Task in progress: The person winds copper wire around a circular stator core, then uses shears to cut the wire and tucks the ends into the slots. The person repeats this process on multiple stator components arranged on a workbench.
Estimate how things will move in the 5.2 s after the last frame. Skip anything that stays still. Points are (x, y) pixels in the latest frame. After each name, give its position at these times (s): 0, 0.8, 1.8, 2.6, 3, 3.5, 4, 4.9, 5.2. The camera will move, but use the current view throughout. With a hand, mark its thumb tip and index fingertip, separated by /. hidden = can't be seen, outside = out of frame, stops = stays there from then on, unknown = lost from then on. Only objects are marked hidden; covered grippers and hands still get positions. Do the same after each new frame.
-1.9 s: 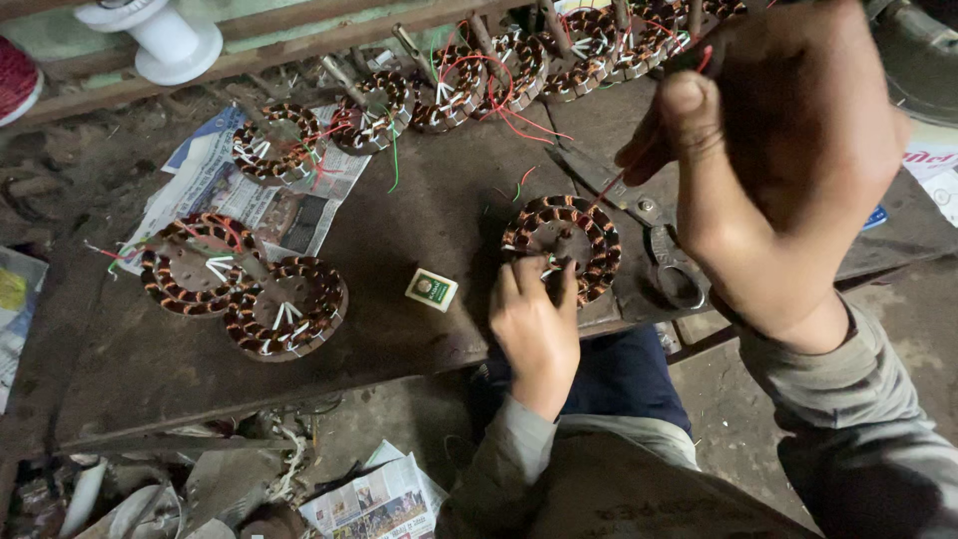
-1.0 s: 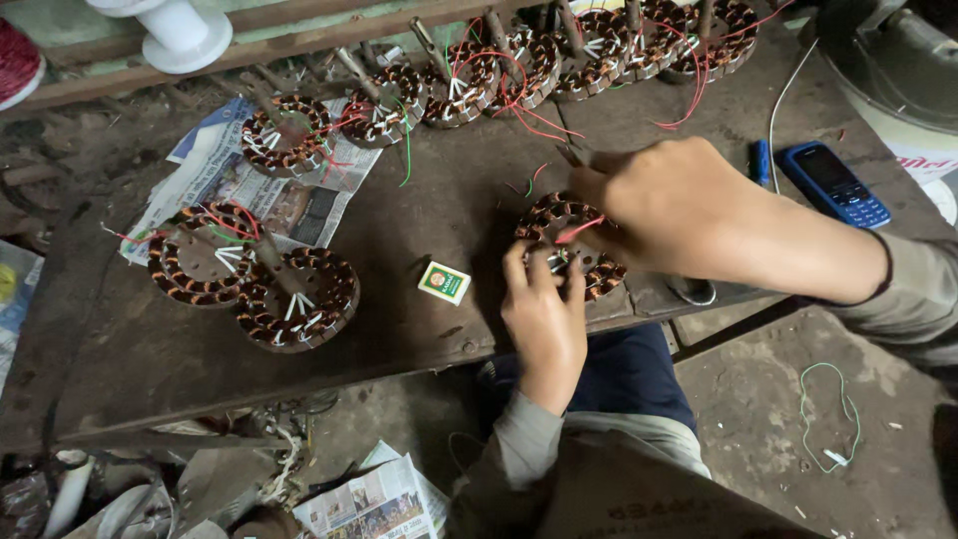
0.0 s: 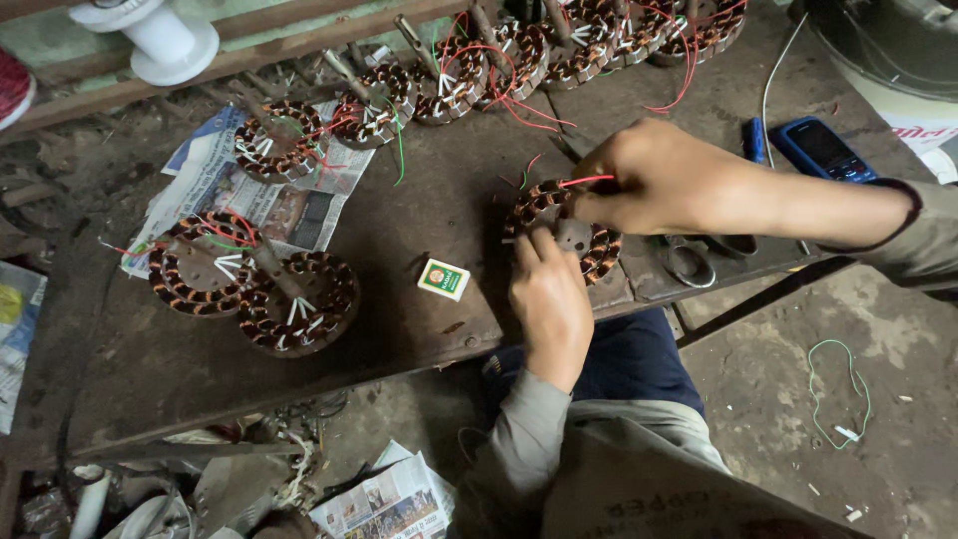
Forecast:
copper-wound stator with shaft and leads: (563, 237) (573, 248) (574, 252) (586, 254) (592, 251) (590, 249) (574, 244) (561, 243) (566, 245)
loose length of red wire: (591, 180) (609, 195) (615, 190) (636, 179) (629, 186) (639, 177) (678, 135) (588, 161) (588, 161)
left hand: (571, 249)/(548, 232) (570, 262)/(554, 256) (562, 270)/(545, 246) (561, 274)/(549, 250) (570, 262)/(561, 252) (569, 255)/(561, 244) (549, 256)/(544, 254) (550, 247)/(540, 244) (552, 250)/(548, 246)
right hand: (586, 217)/(574, 190) (599, 225)/(586, 204) (598, 223)/(604, 214) (611, 205)/(633, 207) (599, 212)/(609, 216) (610, 203)/(613, 202) (710, 185)/(704, 105) (580, 238)/(579, 180) (581, 244)/(577, 190)

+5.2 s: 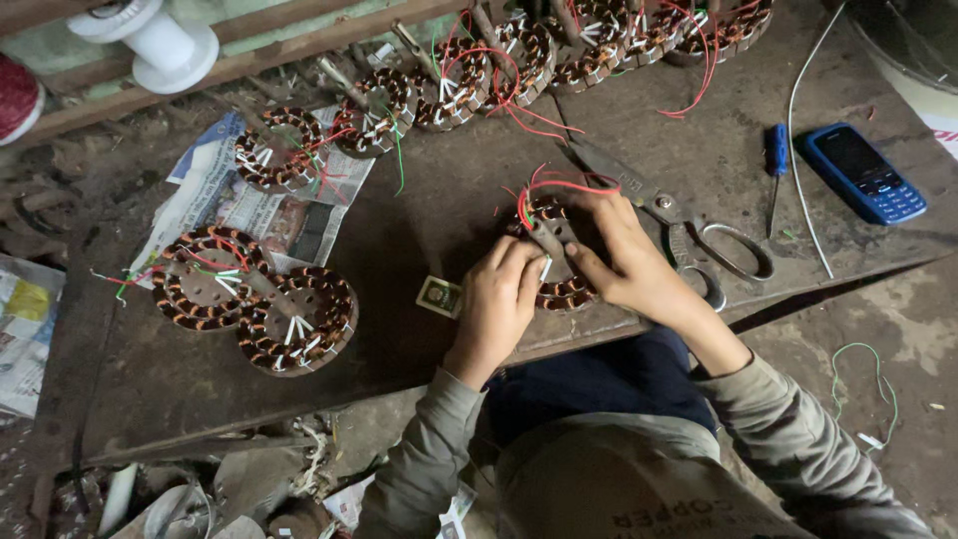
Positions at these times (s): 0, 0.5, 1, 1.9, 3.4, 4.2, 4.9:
copper-wound stator with shaft and leads: (557, 255) (554, 254) (553, 253) (570, 240) (562, 257) stops
loose length of red wire: (573, 186) (573, 186) (573, 186) (573, 186) (573, 186) (641, 257) (613, 152)
left hand: (542, 260)/(538, 255) (548, 276)/(535, 268) (545, 272)/(538, 262) (551, 247)/(546, 242) (520, 268)/(508, 248) (570, 253)/(599, 239) (542, 276)/(532, 250)
right hand: (573, 253)/(568, 197) (575, 249)/(577, 193) (577, 257)/(577, 209) (595, 234)/(605, 177) (594, 252)/(595, 208) (658, 244)/(662, 295) (601, 211)/(609, 174)

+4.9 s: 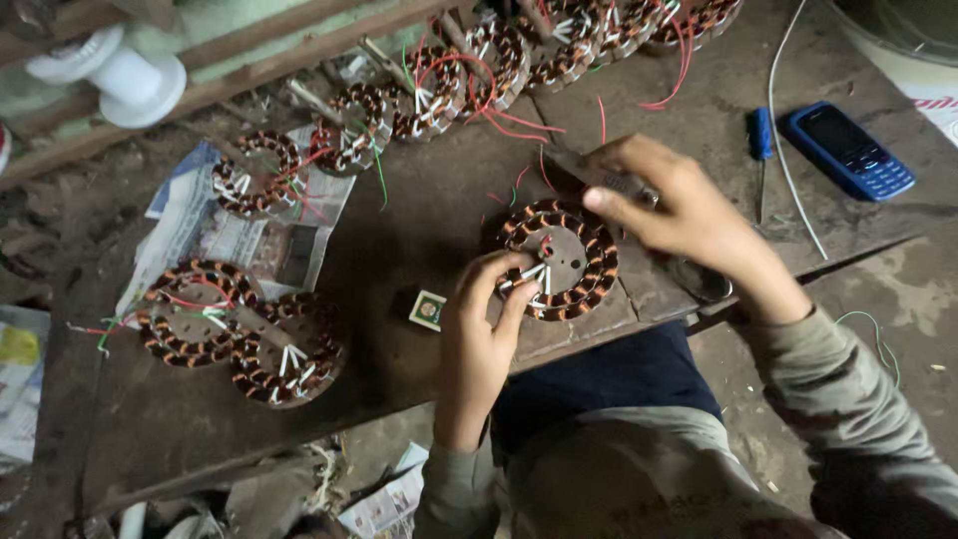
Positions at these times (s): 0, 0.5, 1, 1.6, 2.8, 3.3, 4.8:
copper-wound stator with shaft and leads: (557, 260) (561, 258) (558, 263) (564, 263) (533, 248) (308, 272) (319, 281)
copper-wound stator with shaft and leads: (257, 175) (257, 175) (257, 175) (257, 175) (257, 175) (257, 175) (168, 108)
loose length of red wire: (599, 142) (585, 168) stops
left hand: (535, 280)/(522, 254) (562, 259)/(553, 247) (564, 259)/(556, 244) (564, 266)/(561, 247) (300, 424)/(277, 425) (263, 374)/(241, 371) (304, 372)/(271, 376)
right hand: (590, 207)/(595, 168) (584, 261)/(587, 236) (587, 249)/(593, 236) (590, 257)/(591, 233) (529, 233)/(544, 207) (288, 241)/(313, 226) (103, 90)/(60, 35)

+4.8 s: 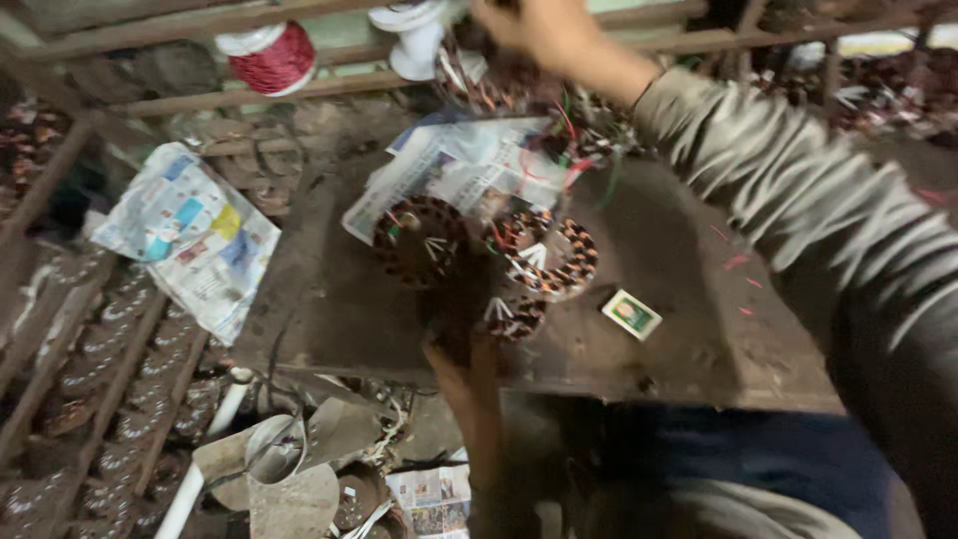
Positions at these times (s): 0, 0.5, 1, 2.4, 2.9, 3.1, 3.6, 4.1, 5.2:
copper-wound stator with shaft and leads: (494, 67) (860, 303) (826, 351) (838, 333) (811, 336) (811, 331) (801, 321) (803, 323) (817, 332)
large metal shears: (922, 324) (922, 324) (922, 324) (922, 324) (922, 324) (922, 324) (909, 320) (904, 380) outside
left hand: (478, 328)/(445, 317) (481, 361)/(452, 345) (857, 376)/(823, 318) (839, 337)/(850, 325) (886, 311)/(899, 266) (845, 326)/(844, 287) (849, 234)/(865, 222) (857, 204)/(863, 195) (863, 214)/(864, 195)
right hand: (470, 38)/outside (858, 224)/(866, 147) (868, 332)/(865, 286) outside (839, 326)/(844, 308) (900, 279)/(890, 284) outside outside outside

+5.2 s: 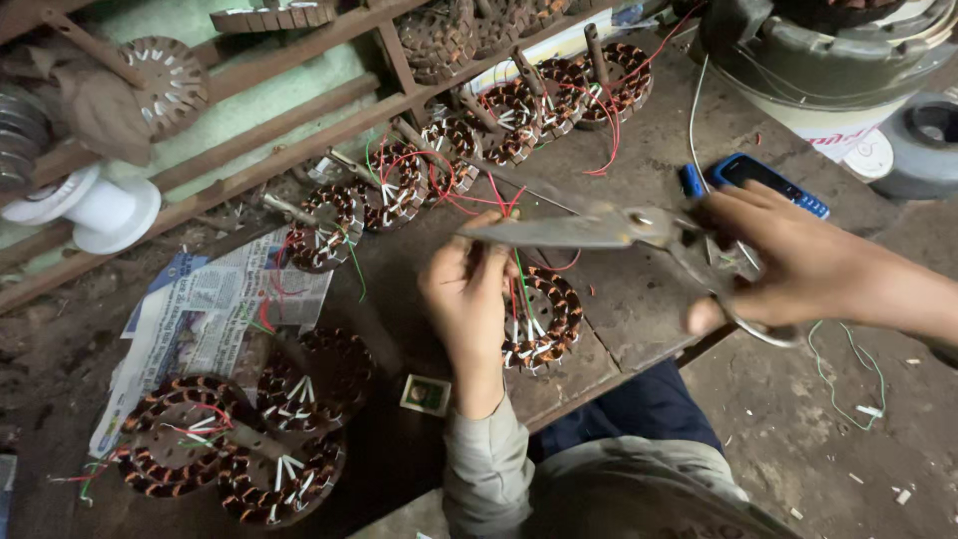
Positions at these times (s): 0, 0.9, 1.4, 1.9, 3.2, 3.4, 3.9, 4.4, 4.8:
large metal shears: (641, 225) (585, 224) (618, 214) (579, 227) (619, 226) (635, 232) (594, 229) stops
left hand: (502, 232)/(498, 215) (495, 244)/(504, 248) (512, 242)/(521, 240) (519, 247)/(522, 241) (522, 260)/(514, 247) (521, 257)/(506, 250) (517, 264)/(512, 250) stops
right hand: (696, 334)/(699, 235) (686, 277)/(659, 234) (695, 284)/(673, 210) (666, 290)/(645, 213) (693, 293)/(670, 200) (704, 300)/(702, 212) (671, 292)/(672, 210) (667, 287)/(670, 202) (669, 296)/(669, 203)

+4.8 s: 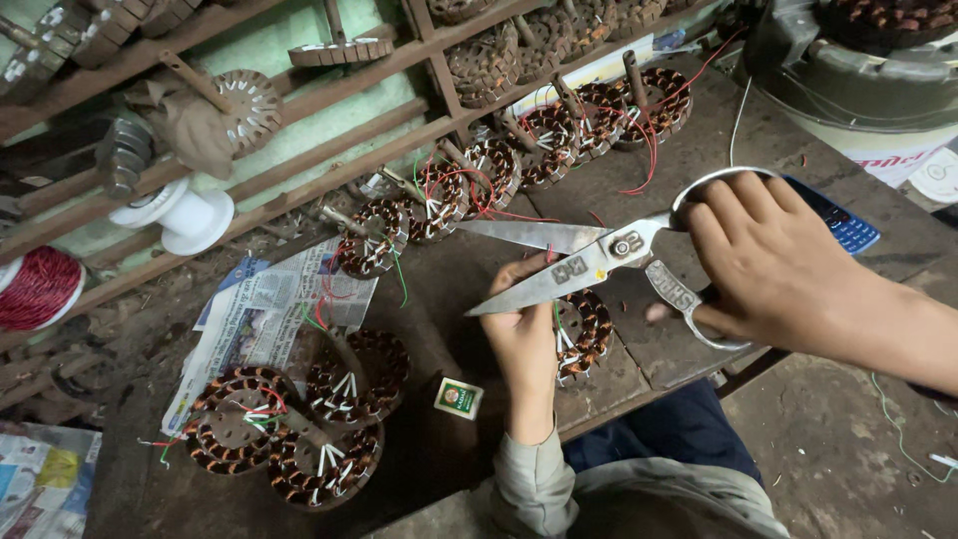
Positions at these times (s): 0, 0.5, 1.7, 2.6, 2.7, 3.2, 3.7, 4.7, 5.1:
large metal shears: (626, 244) (621, 243) (628, 248) (627, 252) (629, 254) (644, 257) (706, 290) (617, 294) (648, 246)
left hand: (552, 277)/(548, 260) (562, 279)/(557, 263) (556, 276)/(562, 266) (552, 285)/(557, 267) (552, 287)/(557, 270) (565, 289)/(571, 274) (574, 298)/(560, 284) (548, 312)/(543, 295) (547, 309)/(546, 293)
right hand: (703, 314)/(705, 221) (699, 307)/(685, 222) (707, 300)/(700, 242) (679, 328)/(699, 232) (698, 320)/(700, 229) (718, 328)/(723, 253) (738, 381)/(787, 275) (679, 374)/(689, 291) (705, 324)/(711, 282)

